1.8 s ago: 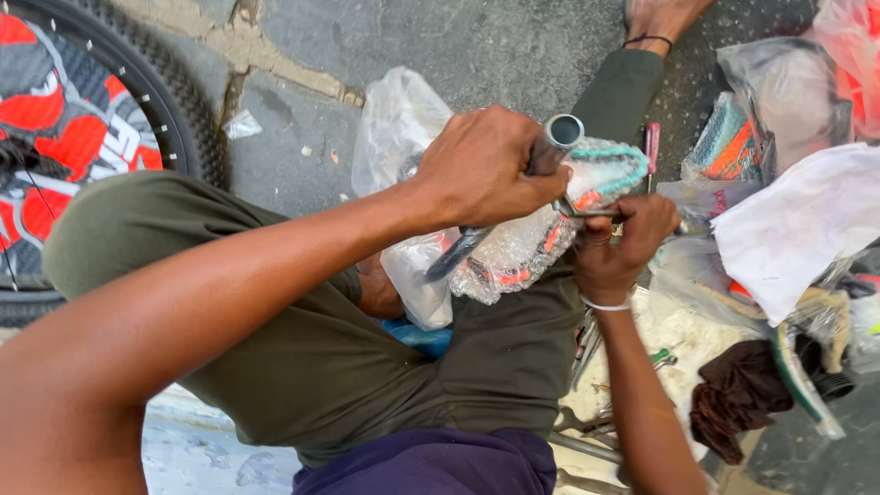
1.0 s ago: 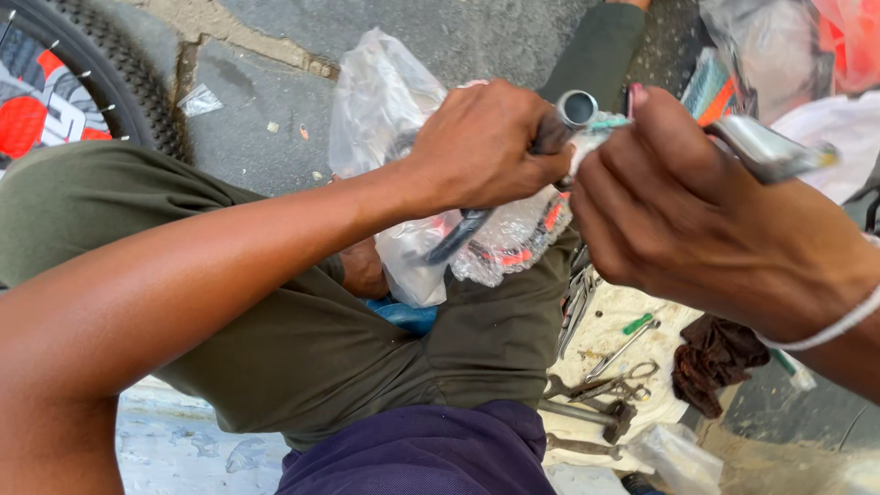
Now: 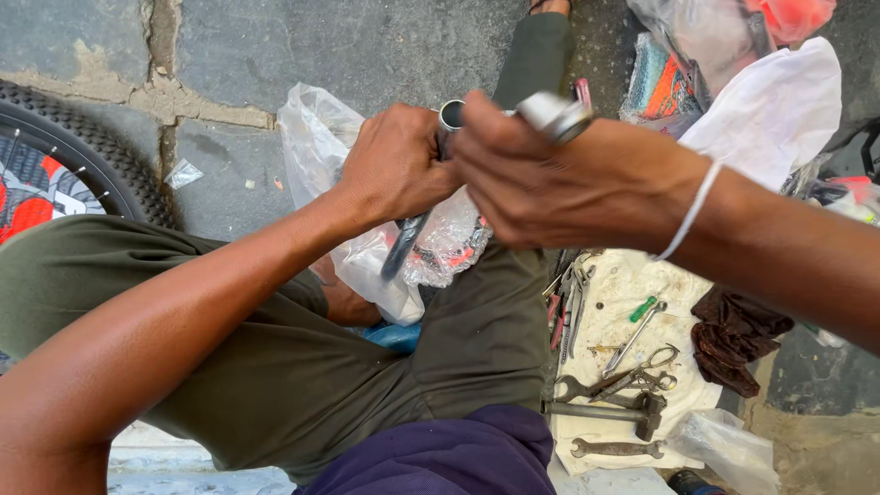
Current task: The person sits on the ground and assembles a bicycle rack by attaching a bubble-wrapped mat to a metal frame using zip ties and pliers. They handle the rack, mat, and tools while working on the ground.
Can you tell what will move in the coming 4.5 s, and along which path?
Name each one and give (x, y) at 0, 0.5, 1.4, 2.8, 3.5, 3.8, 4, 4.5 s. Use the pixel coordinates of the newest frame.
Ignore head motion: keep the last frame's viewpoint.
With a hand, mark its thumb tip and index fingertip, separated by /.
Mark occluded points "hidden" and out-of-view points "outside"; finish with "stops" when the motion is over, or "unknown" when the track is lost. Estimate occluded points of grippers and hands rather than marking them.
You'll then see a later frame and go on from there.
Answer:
bubble-wrapped bicycle saddle with seat post: (433, 220) (443, 211) (435, 202) (444, 200) (442, 189) (449, 191) (427, 201) (441, 190)
offset ring wrench: (516, 131) (546, 180) (534, 163) (611, 116) (552, 162) (585, 128) (504, 68) (548, 155)
left hand: (466, 157)/(434, 163) (468, 150)/(449, 161) (460, 141)/(430, 151) (485, 146)/(443, 150) (462, 129)/(436, 132) (476, 121)/(454, 128) (461, 124)/(442, 120) (455, 122)/(437, 122)
right hand: (515, 152)/(536, 139) (524, 195)/(552, 183) (504, 174)/(533, 165) (537, 165)/(572, 145) (519, 158)/(539, 156) (551, 160)/(591, 122) (502, 122)/(510, 88) (524, 139)/(546, 145)

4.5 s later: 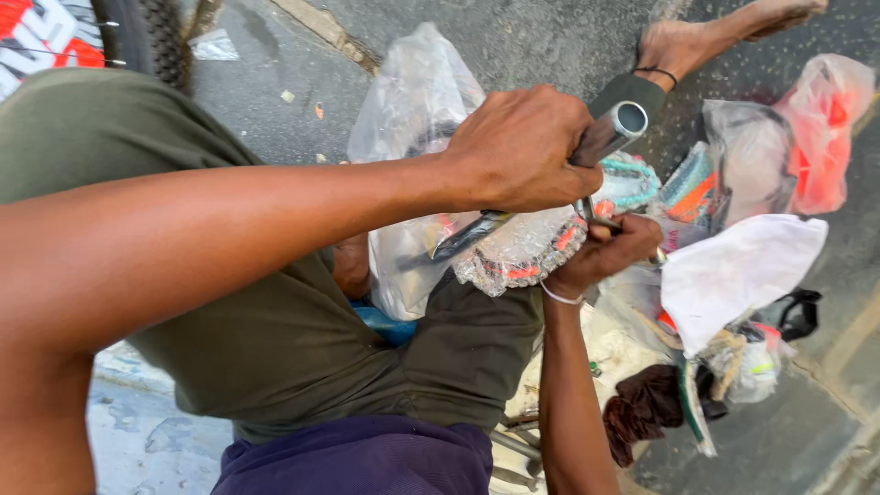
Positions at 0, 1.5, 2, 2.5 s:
offset ring wrench: (619, 231) (724, 205) (637, 218) (728, 206)
left hand: (580, 174)/(557, 162) (596, 191)/(555, 184) (586, 180)/(554, 173) (598, 185)/(554, 186)
right hand: (607, 208)/(617, 220) (675, 218)/(714, 211) (621, 212)/(649, 209) (659, 224)/(720, 216)

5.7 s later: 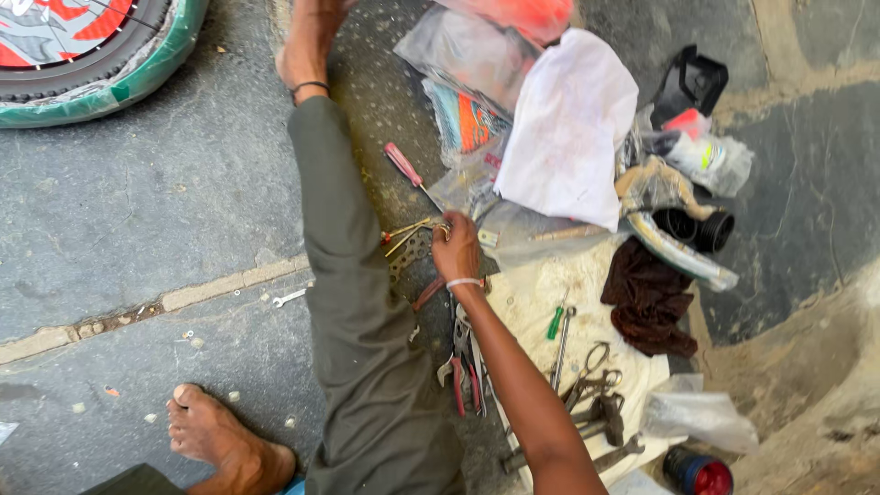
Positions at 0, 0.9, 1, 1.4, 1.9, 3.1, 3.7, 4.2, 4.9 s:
black metal bicycle rack: (474, 62) (474, 62) (474, 62) (491, 44) (492, 136) (265, 263) (282, 299) (233, 319) (174, 261)
long translucent plastic bag: (467, 58) (467, 58) (467, 58) (483, 44) (530, 134) (221, 260) (256, 290) outside outside
right hand: (440, 227)/(448, 215) (443, 103)/(452, 83) (445, 94)/(451, 74) (521, 35)/(532, 26) (592, 199)/(580, 185) (429, 353)/(437, 342) (451, 362)/(446, 371) (394, 359)/(393, 370) (281, 303)/(289, 316)

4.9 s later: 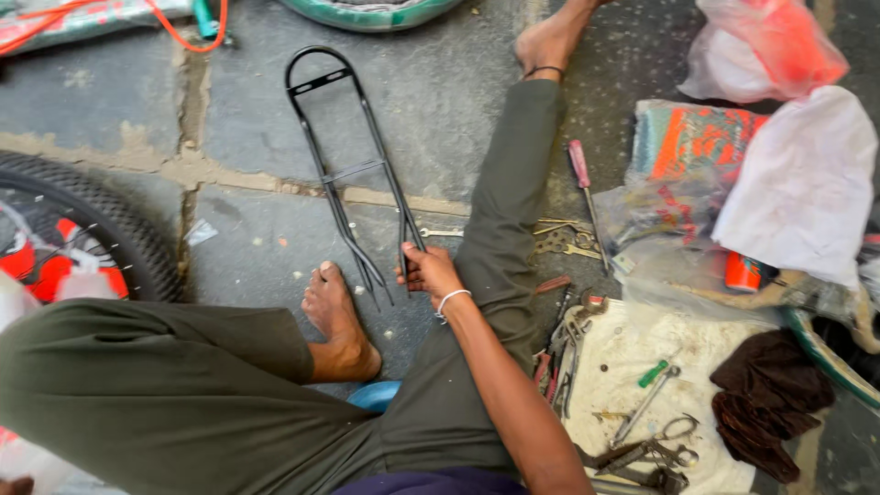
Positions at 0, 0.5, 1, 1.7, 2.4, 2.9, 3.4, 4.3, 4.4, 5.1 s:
black metal bicycle rack: (353, 172) (385, 147) (359, 185) stops
bubble-wrapped orange and black mat: (694, 142) (694, 142) (694, 142) (689, 154) (838, 179) (451, 369) (497, 359) (482, 340) (483, 340) (489, 344)
left hand: (259, 357)/(240, 344) (109, 430)/(51, 430) (513, 107)/(557, 72) (535, 19)/outside outside (471, 247)/(502, 228) (521, 261)/(532, 243) (544, 269)/(555, 237) (538, 265)/(553, 235) (526, 268)/(554, 234)
right hand: (406, 247)/(404, 262) (425, 239)/(433, 229) (534, 183)/(548, 175) (632, 171)/(652, 137) outside (535, 437)/(580, 342) (552, 360)/(594, 321) (557, 262)/(567, 261) (562, 262)/(569, 261) (554, 266)/(568, 258)

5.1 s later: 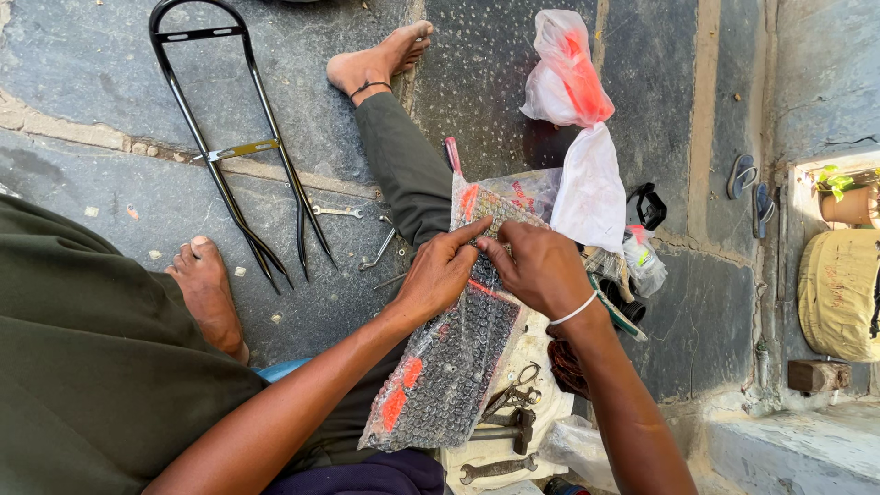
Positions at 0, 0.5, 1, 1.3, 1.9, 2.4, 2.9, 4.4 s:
left hand: (468, 248)/(486, 217) (468, 248)/(486, 215) (469, 250)/(487, 216) (468, 251)/(483, 214) (495, 248)/(464, 214) (501, 269)/(462, 221) (493, 266)/(462, 224) (488, 261)/(467, 224)
right hand: (491, 246)/(501, 238) (494, 252)/(499, 240) (499, 249)/(492, 243) (485, 240)/(490, 235) (546, 253)/(546, 252) (520, 260)/(524, 265) (524, 265)/(526, 267) (512, 276)/(516, 261)

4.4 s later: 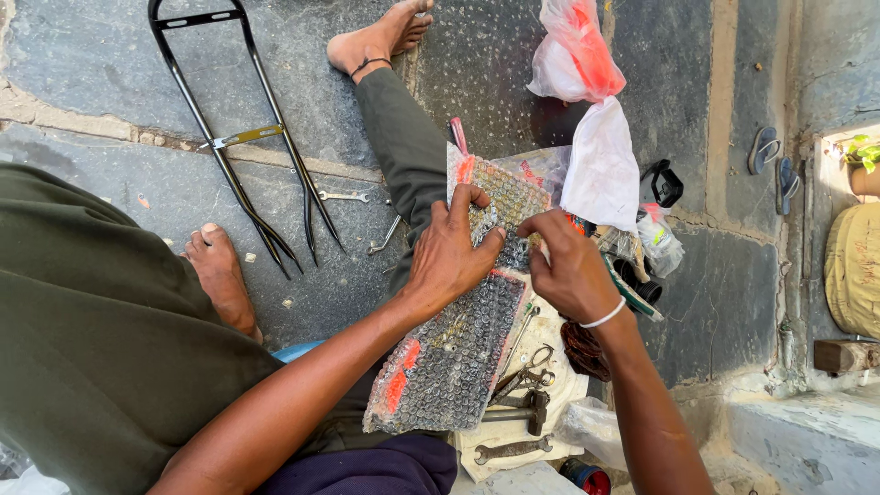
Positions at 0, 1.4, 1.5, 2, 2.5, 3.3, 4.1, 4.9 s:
bubble-wrapped orange and black mat: (461, 292) (475, 277) (474, 277) (473, 275) (477, 272) stops
left hand: (499, 231)/(477, 195) (443, 343)/(463, 306) (444, 344)/(463, 305) (444, 349)/(463, 305) (448, 344)/(464, 298) (446, 331)/(459, 294) (434, 329)/(453, 291) (441, 321)/(448, 294)
right hand: (523, 244)/(528, 231) (533, 234)/(543, 241) (535, 239)/(542, 236) (542, 239)/(550, 227) (463, 338)/(469, 326) (459, 325)/(463, 325) (450, 324)/(461, 313) (459, 316)/(464, 313)

